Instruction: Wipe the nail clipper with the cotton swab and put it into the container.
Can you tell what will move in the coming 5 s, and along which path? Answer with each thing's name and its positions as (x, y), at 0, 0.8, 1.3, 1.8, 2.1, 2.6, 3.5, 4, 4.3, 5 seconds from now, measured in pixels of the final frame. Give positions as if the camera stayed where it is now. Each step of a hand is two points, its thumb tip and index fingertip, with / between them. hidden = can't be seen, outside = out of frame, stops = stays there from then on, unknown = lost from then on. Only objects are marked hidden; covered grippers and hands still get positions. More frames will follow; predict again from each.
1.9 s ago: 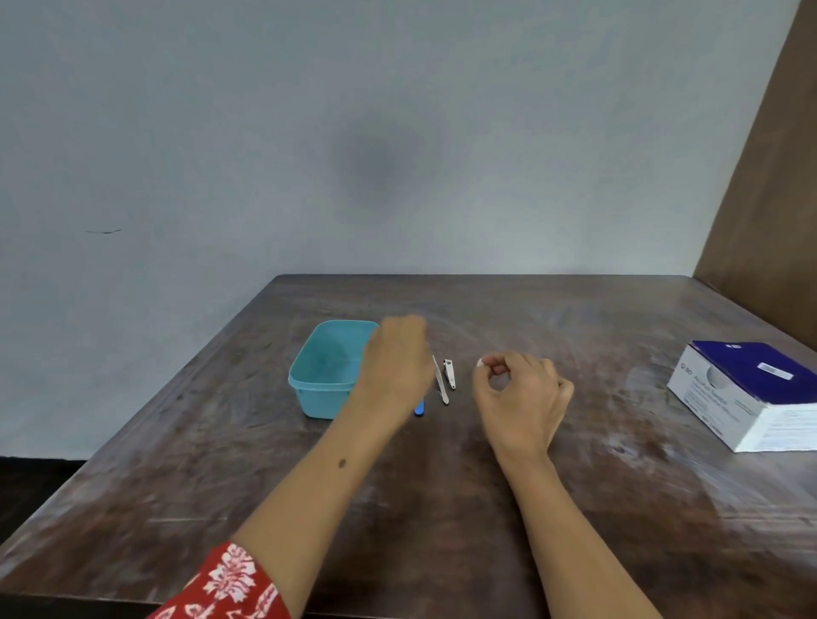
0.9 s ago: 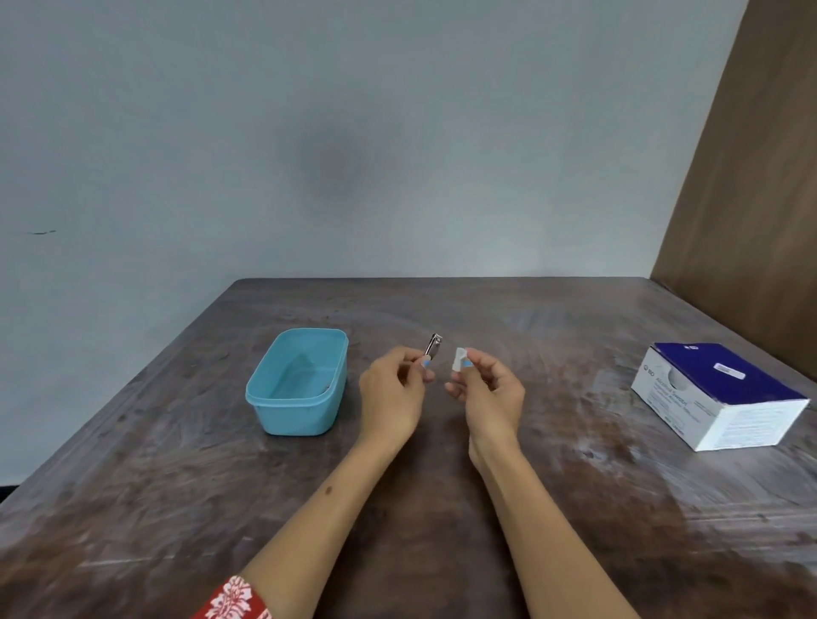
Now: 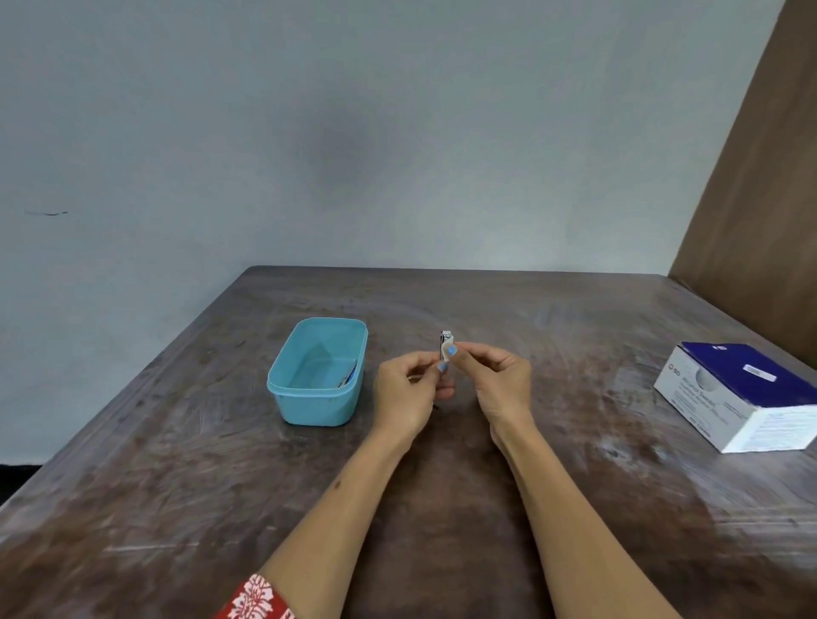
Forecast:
small white cotton swab pad: (447, 348) (448, 350) (445, 356) (439, 363) (439, 361) (437, 360) (456, 344) stops
left hand: (441, 364)/(446, 356) (445, 369)/(446, 342) (444, 348)/(443, 340) (438, 344)/(433, 336) (437, 345)/(434, 334) (435, 343)/(432, 334) (441, 357)/(440, 330) (447, 360)/(450, 346) (446, 362)/(447, 346) (446, 366)/(443, 349)
right hand: (448, 349)/(451, 343) (447, 352)/(445, 345) (439, 356)/(438, 354) (429, 363)/(430, 365) (429, 359)/(431, 361) (429, 359)/(432, 359) (458, 354)/(454, 341) (451, 352)/(451, 343) (460, 336)/(454, 341) (464, 346)/(461, 334)

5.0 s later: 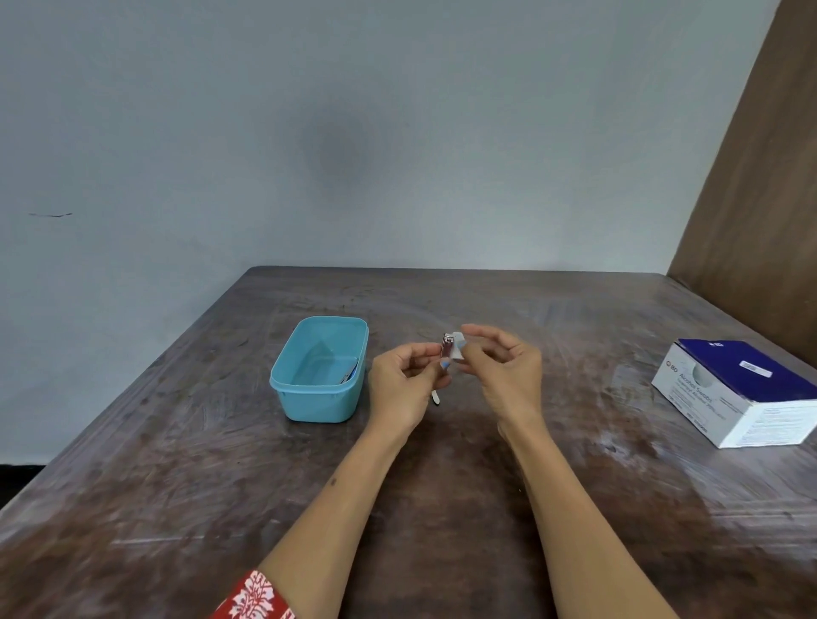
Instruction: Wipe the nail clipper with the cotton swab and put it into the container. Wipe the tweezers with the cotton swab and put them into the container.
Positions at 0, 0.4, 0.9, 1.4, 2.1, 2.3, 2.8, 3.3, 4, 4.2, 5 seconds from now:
silver nail clipper: (447, 350) (445, 356) (448, 357) (450, 358) (449, 357) (449, 359) (450, 356) (450, 356) (407, 298) (345, 318) (333, 356)
small white cotton swab pad: (456, 345) (445, 347) (449, 343) (458, 342) (458, 342) (455, 343) (459, 340) (464, 339) (482, 341) (481, 345) (477, 350)
left hand: (446, 363)/(443, 346) (445, 363)/(445, 348) (445, 367)/(445, 351) (443, 369)/(445, 353) (444, 367)/(446, 351) (445, 369)/(447, 353) (445, 367)/(448, 352) (446, 368)/(448, 352) (401, 311)/(404, 299) (341, 333)/(340, 320) (353, 320)/(361, 325)
right hand: (464, 343)/(461, 331) (446, 351)/(453, 344) (450, 345)/(458, 338) (456, 344)/(453, 346) (455, 344)/(452, 346) (450, 347)/(447, 349) (455, 344)/(448, 346) (456, 345)/(451, 345) (478, 348)/(489, 337) (478, 345)/(486, 345) (475, 350)/(479, 344)

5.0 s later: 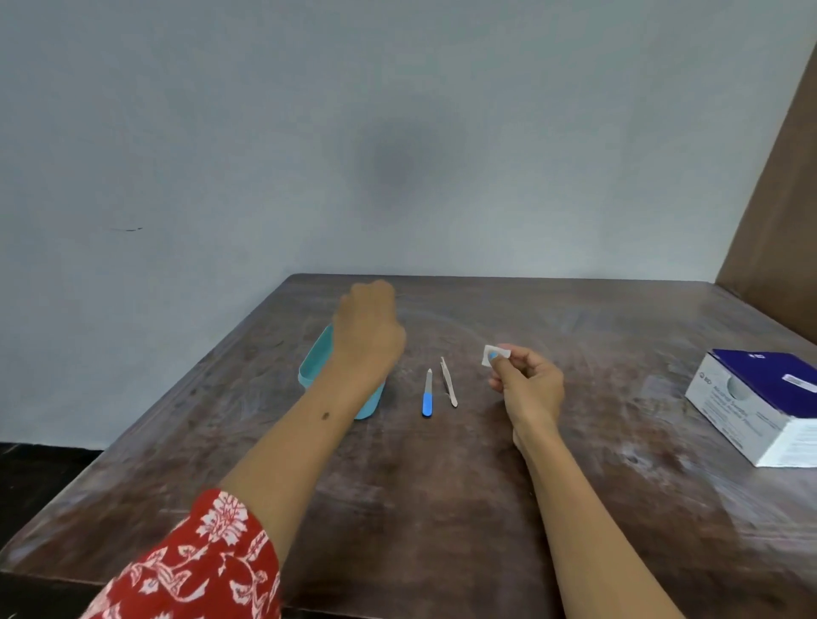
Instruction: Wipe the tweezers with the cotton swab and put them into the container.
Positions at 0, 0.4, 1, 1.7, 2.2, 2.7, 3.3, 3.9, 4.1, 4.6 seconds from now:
silver nail clipper: (357, 356) (351, 373) stops
metal tweezers: (449, 382) (456, 363) (464, 342) (451, 343) (454, 342) (468, 348) (469, 344) (467, 344) (460, 338) (464, 345)
small white cotton swab pad: (495, 355) (495, 355) (488, 350) (463, 351) (460, 353) (471, 349) (474, 346) (476, 339) (464, 352) (471, 346)
left hand: (375, 322)/(382, 327) (454, 373)/(442, 369) (470, 356)/(469, 351) (457, 369)/(459, 351) (459, 367)/(461, 351) (468, 376)/(472, 361) (471, 374)/(479, 367) (468, 374)/(474, 367) stops
right hand: (494, 355)/(498, 348) (502, 359)/(500, 350) (486, 349)/(491, 346) (471, 352)/(460, 343) (462, 355)/(466, 344) (472, 349)/(494, 328) (472, 342)/(476, 336) (476, 343)/(472, 342) (464, 354)/(463, 353) (472, 350)/(472, 346)

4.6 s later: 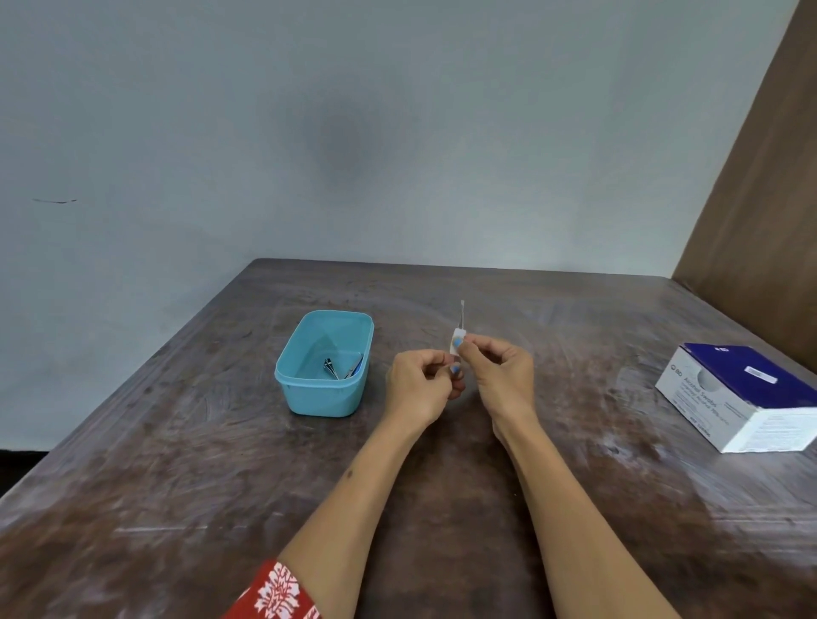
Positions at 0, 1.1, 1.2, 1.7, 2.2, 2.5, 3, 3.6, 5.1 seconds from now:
metal tweezers: (460, 341) (440, 339) (442, 343) (437, 343) (443, 343) (441, 340) (440, 340) (450, 331) (459, 343)
small white cotton swab pad: (458, 340) (440, 362) (444, 356) (433, 372) (440, 365) (441, 361) (435, 366) (448, 344) (470, 335)
left hand: (451, 364)/(456, 356) (441, 331)/(438, 323) (443, 334)/(440, 325) (437, 329)/(434, 319) (444, 332)/(440, 322) (440, 331)/(438, 322) (439, 329)/(437, 318) (447, 338)/(449, 329) (455, 356)/(459, 345)
right hand: (459, 344)/(459, 340) (434, 364)/(436, 365) (437, 362)/(438, 362) (427, 372)/(431, 373) (434, 365)/(437, 366) (434, 360)/(435, 361) (434, 366)/(435, 367) (440, 350)/(442, 353) (477, 333)/(467, 337)

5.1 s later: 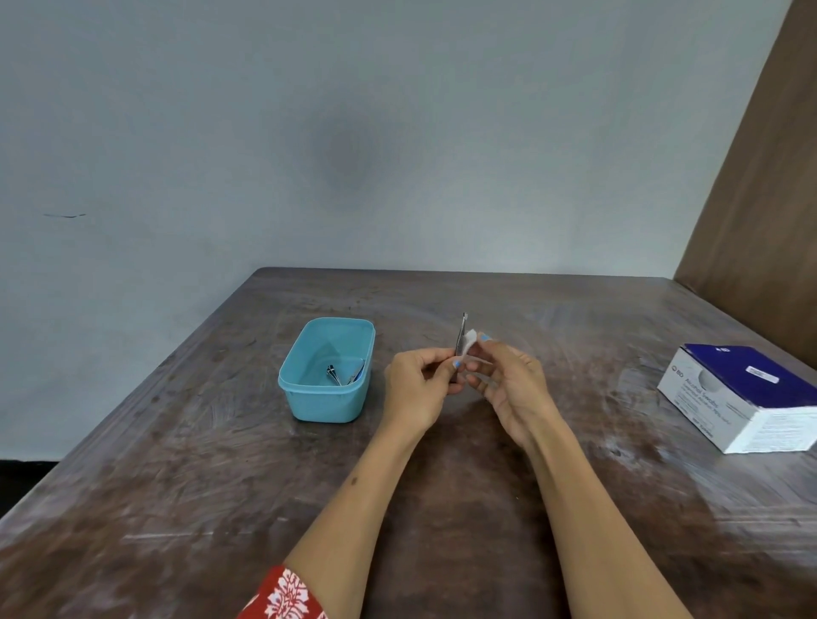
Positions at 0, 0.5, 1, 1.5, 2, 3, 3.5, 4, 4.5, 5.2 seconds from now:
metal tweezers: (460, 347) (469, 360) (470, 360) (465, 358) (465, 358) (476, 365) (467, 359) (467, 361) (462, 351) (473, 366)
left hand: (455, 360)/(459, 349) (464, 373)/(470, 363) (463, 376)/(472, 367) (460, 371)/(465, 358) (465, 372)/(472, 364) (471, 383)/(478, 374) (464, 375)/(471, 365) (465, 379)/(471, 369) (458, 374)/(465, 361) (473, 394)/(475, 381)
right hand: (477, 338)/(467, 341) (473, 342)/(474, 326) (477, 338)/(473, 327) (465, 351)/(462, 342) (459, 349)/(458, 345) (469, 341)/(471, 339) (460, 349)/(463, 349) (461, 344)/(464, 343) (452, 353)/(454, 350) (465, 340)/(466, 340)

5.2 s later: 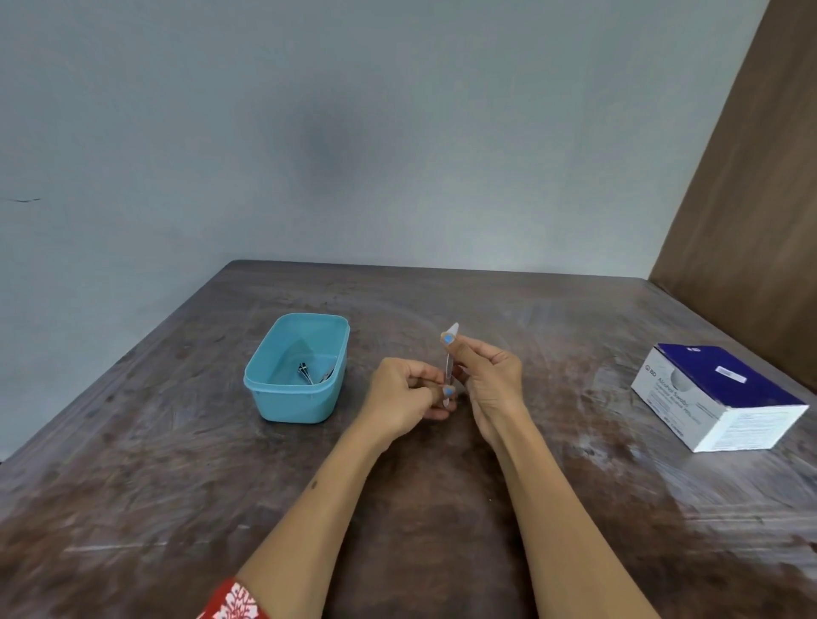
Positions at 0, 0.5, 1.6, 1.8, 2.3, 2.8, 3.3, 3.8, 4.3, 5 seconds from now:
metal tweezers: (449, 365) (444, 358) (445, 366) (443, 365) (446, 362) (448, 358) (432, 348) (436, 353) stops
small white cotton swab pad: (451, 333) (441, 340) (446, 340) (443, 343) (463, 332) (474, 330) (446, 337) (450, 336) (458, 344) (452, 351)
left hand: (449, 393)/(451, 380) (442, 382)/(445, 369) (444, 390)/(446, 377) (442, 392)/(444, 379) (436, 380)/(440, 363) (434, 377)/(438, 366) (430, 371)/(433, 358) (434, 375)/(436, 362) (440, 377)/(440, 364) (440, 378)/(440, 365)
right hand: (441, 338)/(442, 338) (434, 347)/(434, 348) (437, 344)/(438, 350) (435, 346)/(437, 350) (453, 333)/(459, 336) (465, 330)/(469, 332) (443, 340)/(436, 344) (440, 348)/(437, 340) (462, 339)/(459, 330) (455, 355)/(450, 344)

